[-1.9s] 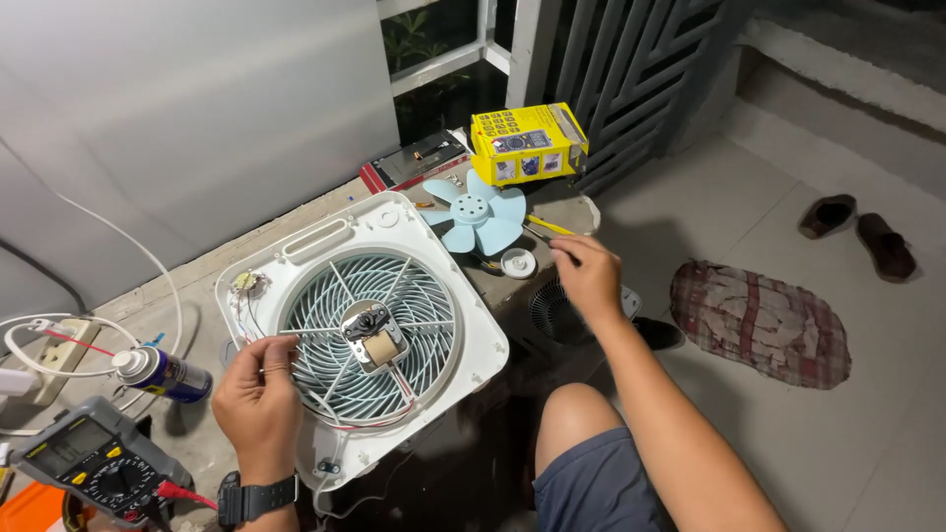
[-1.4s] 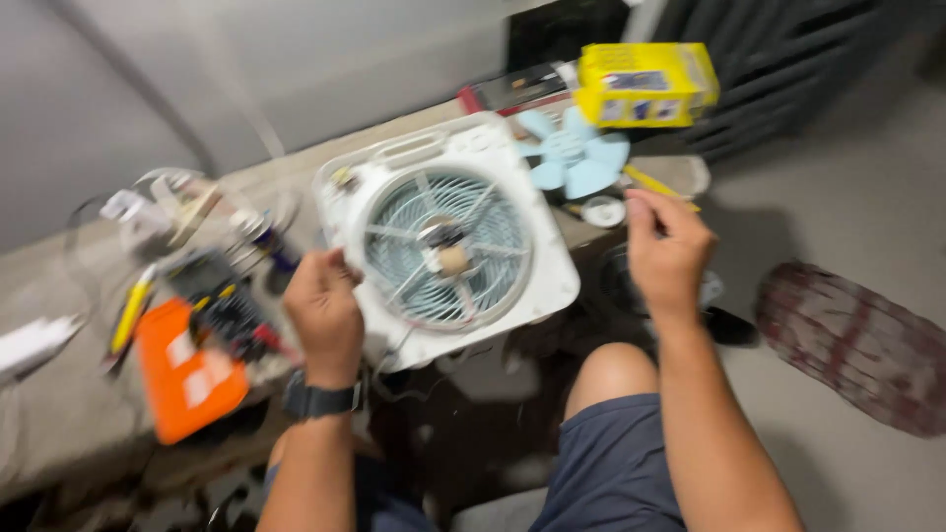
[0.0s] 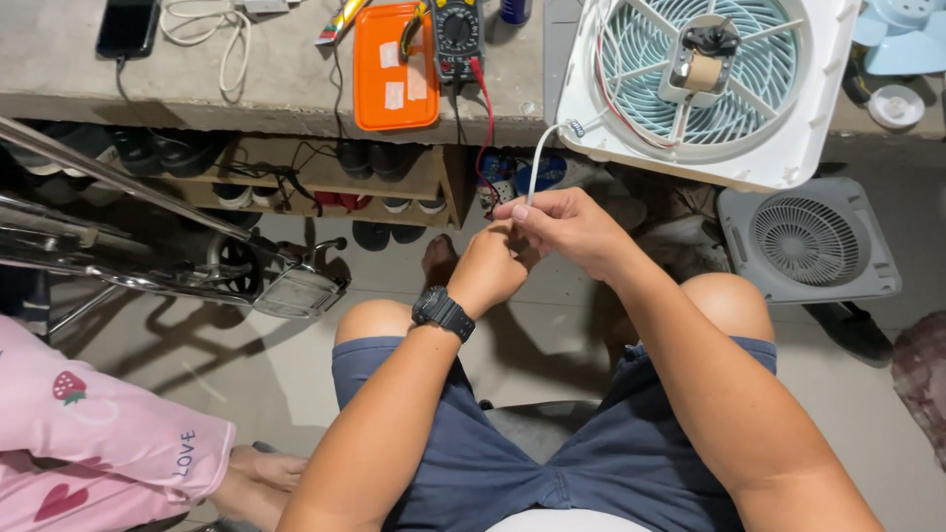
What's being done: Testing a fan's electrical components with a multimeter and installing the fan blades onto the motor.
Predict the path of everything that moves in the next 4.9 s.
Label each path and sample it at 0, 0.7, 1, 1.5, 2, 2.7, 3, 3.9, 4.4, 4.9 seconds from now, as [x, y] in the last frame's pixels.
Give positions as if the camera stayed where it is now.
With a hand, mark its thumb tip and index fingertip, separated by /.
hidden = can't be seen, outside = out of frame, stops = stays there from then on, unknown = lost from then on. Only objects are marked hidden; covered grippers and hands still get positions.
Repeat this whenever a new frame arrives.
white fan power cord with plug: [532, 185] [521, 239] [543, 284] [526, 275] [476, 248] [470, 138] [492, 147] [554, 141] [564, 126] [568, 119]
left hand: [537, 248]/[533, 233] [489, 182]/[503, 180] [485, 214]/[449, 164] [526, 212]/[552, 220] [473, 188]/[494, 204] [465, 107]/[476, 89] [482, 111]/[500, 92] outside outside outside
right hand: [514, 211]/[499, 213] [609, 276]/[617, 276] [637, 275]/[633, 285] [550, 369]/[541, 368] [500, 225]/[481, 196] [477, 92]/[457, 54] [503, 99]/[492, 75] [511, 90]/[510, 69] [528, 96]/[524, 78] [532, 93]/[530, 76]

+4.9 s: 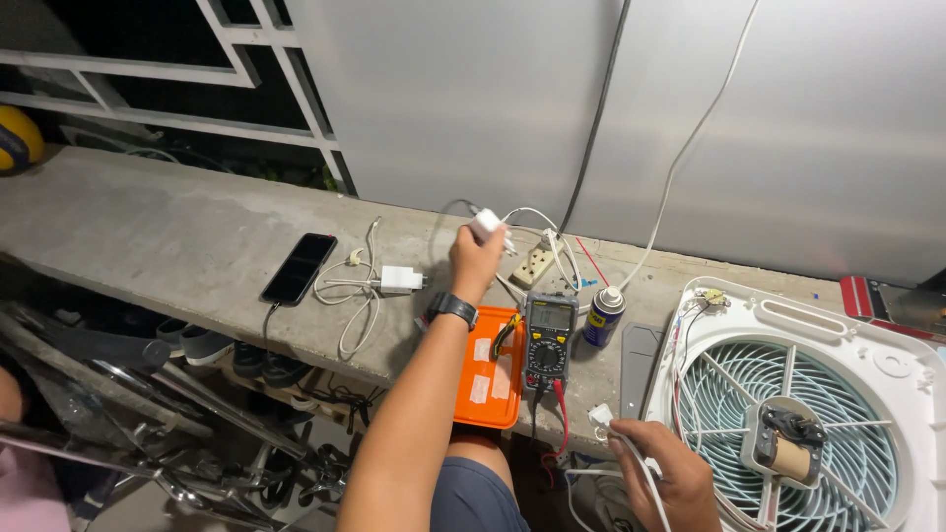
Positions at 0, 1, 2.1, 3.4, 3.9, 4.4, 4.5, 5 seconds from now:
white fan power cord with plug: [647, 476] [633, 471] [433, 448] [369, 448] [422, 417] [504, 369] [507, 369] [516, 377]
white charger with black cable: [486, 226] [447, 268] stops
gray digital multimeter with leads: [548, 338] [548, 338] [549, 339] [394, 237] [395, 248] stops
left hand: [503, 229]/[490, 232] [518, 371]/[548, 350] [462, 362]/[468, 349] [384, 385]/[392, 370] [453, 325]/[458, 313] [520, 258]/[528, 259] [528, 268]/[534, 268] [539, 275]/[546, 273]
right hand: [613, 444]/[611, 428] [586, 409]/[583, 393] [530, 360]/[575, 325] [390, 238]/[412, 225] [530, 417]/[527, 402] outside outside outside

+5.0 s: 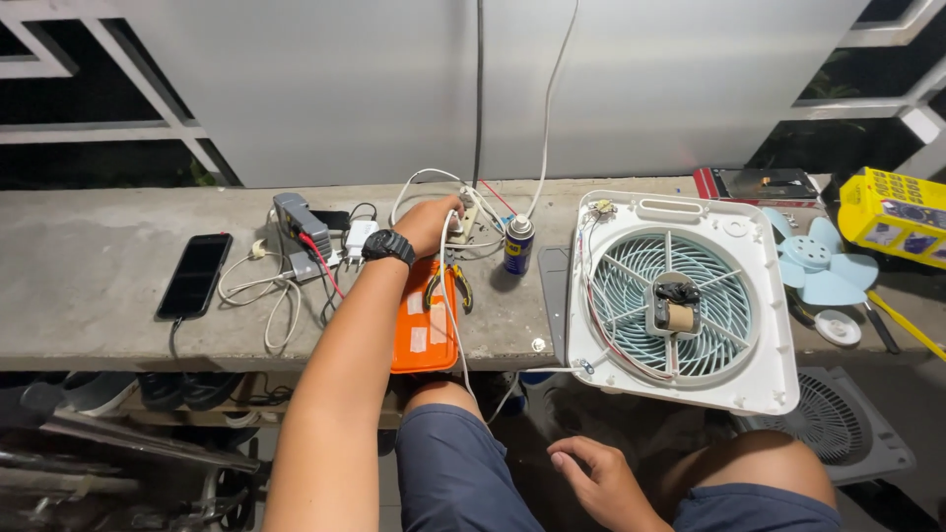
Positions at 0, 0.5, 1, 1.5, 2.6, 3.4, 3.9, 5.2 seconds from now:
left hand: [453, 221]/[459, 219] [454, 221]/[459, 218] [452, 222]/[459, 218] [445, 222]/[458, 219] [439, 234]/[462, 220] stops
right hand: [556, 456]/[549, 455] [554, 455]/[548, 457] [555, 457]/[547, 459] [585, 427]/[574, 425] [552, 433]/[545, 434] [553, 434]/[546, 438] stops

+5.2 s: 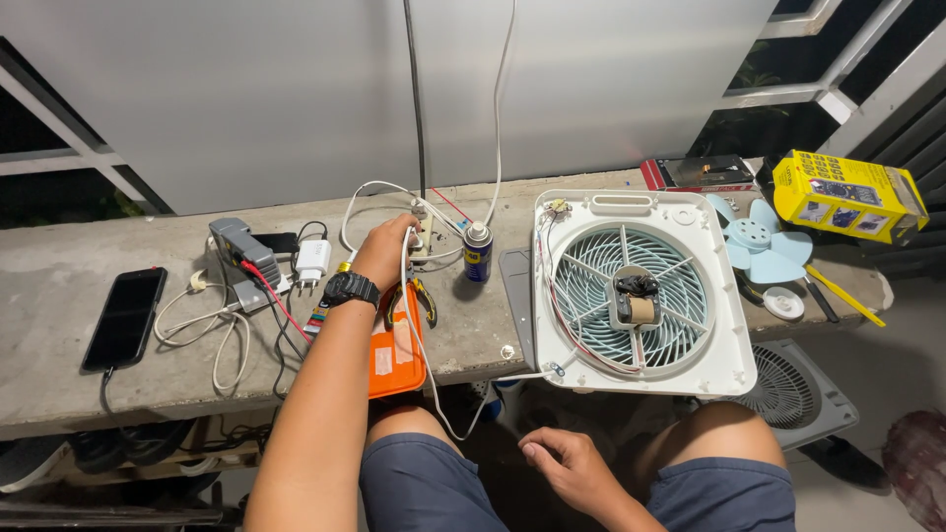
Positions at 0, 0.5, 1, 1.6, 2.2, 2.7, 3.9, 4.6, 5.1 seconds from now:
white fan power cord with plug: [417, 337] [417, 336] [417, 338] [411, 332] [412, 334] [416, 337] [415, 338] [409, 333] [436, 360]
left hand: [391, 255]/[419, 234] [392, 254]/[418, 234] [392, 253]/[417, 235] [389, 253]/[418, 235] [395, 248]/[415, 234] [390, 252]/[418, 235] [388, 255]/[418, 235] [387, 254]/[417, 234] [428, 296]/[458, 257]
right hand: [527, 448]/[521, 454] [527, 448]/[520, 453] [525, 448]/[520, 456] [525, 446]/[520, 456] [517, 451]/[512, 460] [512, 454]/[508, 463] [513, 456]/[509, 465] [541, 427]/[532, 428] [544, 431]/[534, 432]

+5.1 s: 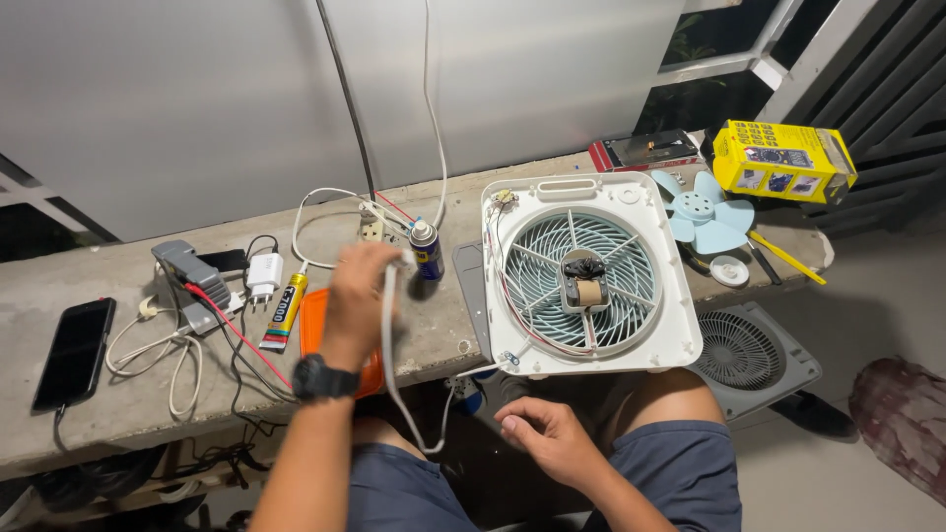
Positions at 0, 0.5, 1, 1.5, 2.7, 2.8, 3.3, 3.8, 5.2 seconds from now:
white fan power cord with plug: [389, 362] [531, 355] [520, 368] [522, 358] [527, 359] [528, 358] [528, 360] [527, 357] [535, 454]
left hand: [376, 299]/[401, 258] [501, 315]/[504, 301] [518, 309]/[519, 298] [521, 306]/[518, 294] [523, 313]/[521, 302] [523, 314]/[521, 302] [523, 315]/[523, 303] [518, 313]/[518, 302] [524, 469]/[506, 461]
right hand: [505, 420]/[496, 422] [636, 278]/[629, 271] [631, 275]/[612, 261] [629, 271]/[617, 263] [623, 277]/[603, 255] [622, 279]/[601, 257] [617, 280]/[598, 260] [583, 261]/[587, 255] [525, 390]/[521, 390]

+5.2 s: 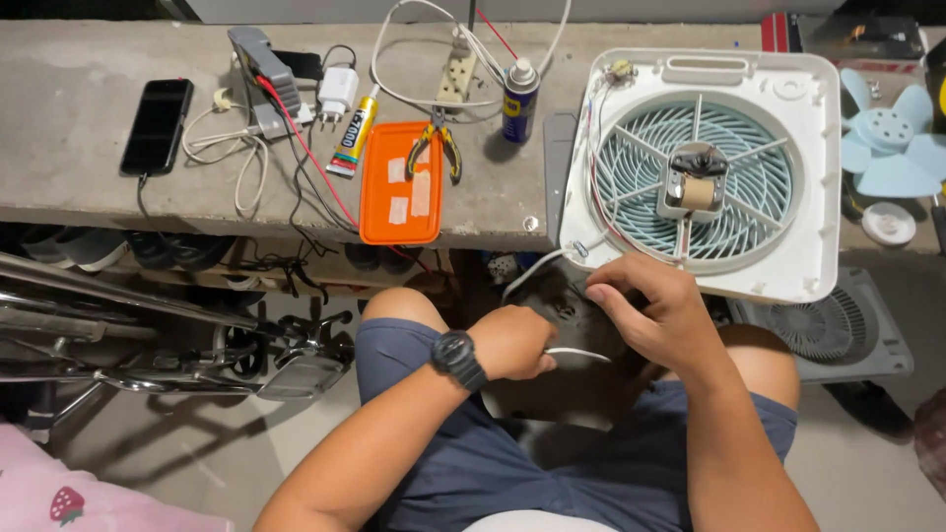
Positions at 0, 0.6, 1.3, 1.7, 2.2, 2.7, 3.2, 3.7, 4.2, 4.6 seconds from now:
white fan power cord with plug: [569, 352] [549, 261] hidden hidden hidden [562, 268] stops
light blue fan blade: [890, 136] [890, 136] [890, 136] [890, 136] [890, 136] [896, 126] [911, 119] [920, 101] [848, 214] [907, 293]
left hand: [555, 361]/[538, 349] [579, 314]/[570, 303] [637, 189]/[637, 161] [624, 189]/[617, 146] [609, 189]/[605, 150] [592, 195]/[605, 151] [577, 201]/[609, 157] [582, 192]/[605, 153] [722, 272]/[717, 177] [803, 340]/[783, 243]
right hand: [591, 285]/[586, 284] [622, 330]/[602, 314] [809, 236]/[824, 222] [829, 233]/[821, 229] [896, 212]/[907, 197] [862, 159]/[863, 148] [885, 156]/[890, 145] [885, 183]/[892, 164] [829, 330]/[808, 284] [861, 396]/[827, 362]

